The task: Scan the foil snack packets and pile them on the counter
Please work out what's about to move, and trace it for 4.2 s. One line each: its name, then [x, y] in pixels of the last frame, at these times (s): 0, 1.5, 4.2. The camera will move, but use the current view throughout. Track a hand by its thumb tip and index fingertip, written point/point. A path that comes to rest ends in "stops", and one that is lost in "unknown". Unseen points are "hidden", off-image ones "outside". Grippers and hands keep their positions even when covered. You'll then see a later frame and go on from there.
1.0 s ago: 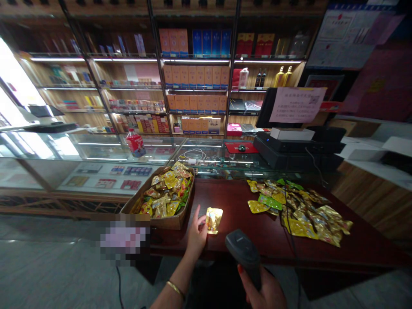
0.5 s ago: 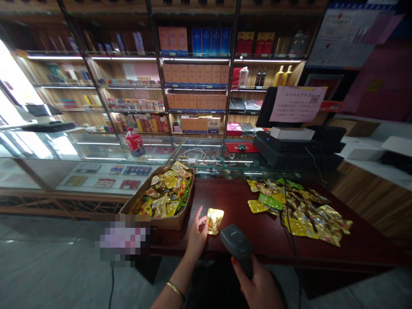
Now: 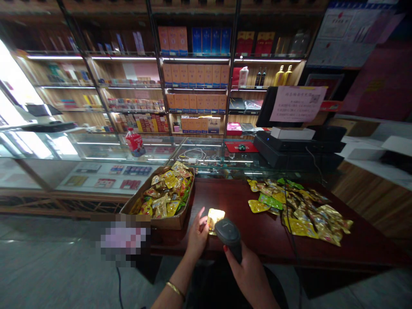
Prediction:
gray handheld barcode scanner: [229, 235] [246, 258] [249, 263]
left hand: [208, 224]/[205, 208] [208, 232]/[217, 222] [201, 204]/[199, 205]
right hand: [227, 246]/[225, 242] [248, 274]/[244, 264] [246, 280]/[245, 269]

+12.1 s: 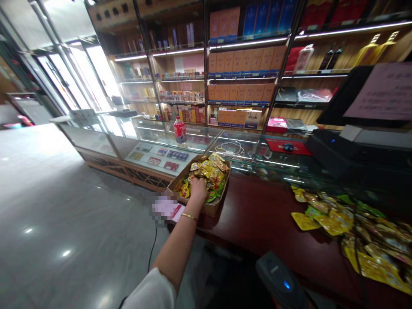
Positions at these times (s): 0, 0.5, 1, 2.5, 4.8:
gray handheld barcode scanner: hidden hidden [294, 280] [280, 265] hidden
crinkled gold foil snack packet: hidden hidden [243, 213] [252, 227] hidden
left hand: [206, 191]/[204, 183] [202, 193]/[202, 180] [240, 214]/[240, 197] [248, 216]/[263, 208] [228, 198]/[227, 189]

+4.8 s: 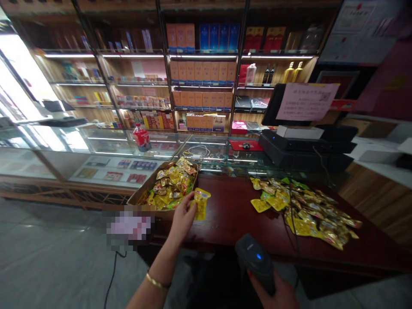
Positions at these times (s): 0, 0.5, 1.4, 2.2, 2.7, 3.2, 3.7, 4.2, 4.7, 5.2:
gray handheld barcode scanner: hidden [253, 252] [239, 235] [233, 248] [236, 252] [244, 235] [256, 215] [253, 214] stops
bright yellow foil snack packet: [201, 203] [212, 217] [214, 219] [210, 226] [209, 223] [214, 215] [243, 214] hidden hidden hidden
left hand: [194, 202]/[193, 194] [214, 221]/[211, 213] [216, 222]/[214, 212] [216, 219]/[212, 217] [215, 220]/[209, 215] [214, 216]/[211, 208] [246, 213]/[242, 207] [206, 194]/[208, 191] [188, 190]/[185, 185] [181, 189]/[180, 183]

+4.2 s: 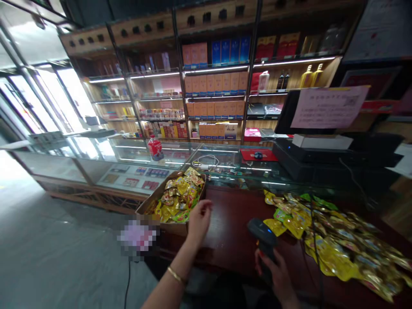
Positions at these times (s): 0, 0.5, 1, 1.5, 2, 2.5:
gray handheld barcode scanner: [263, 236] [261, 234] [262, 235] [264, 235] [267, 235] [258, 254]
gold and brown foil snack packet: hidden hidden hidden [179, 186] [229, 223] [223, 221]
left hand: [211, 208]/[214, 204] [194, 201]/[193, 194] [188, 199]/[187, 193] [181, 190]/[183, 184] [227, 227]/[223, 218] [217, 219]/[221, 217]
right hand: [260, 252]/[259, 255] [257, 250]/[257, 251] [258, 254]/[260, 254] [257, 250]/[259, 251] [257, 250]/[258, 247] [253, 271]/[256, 283]

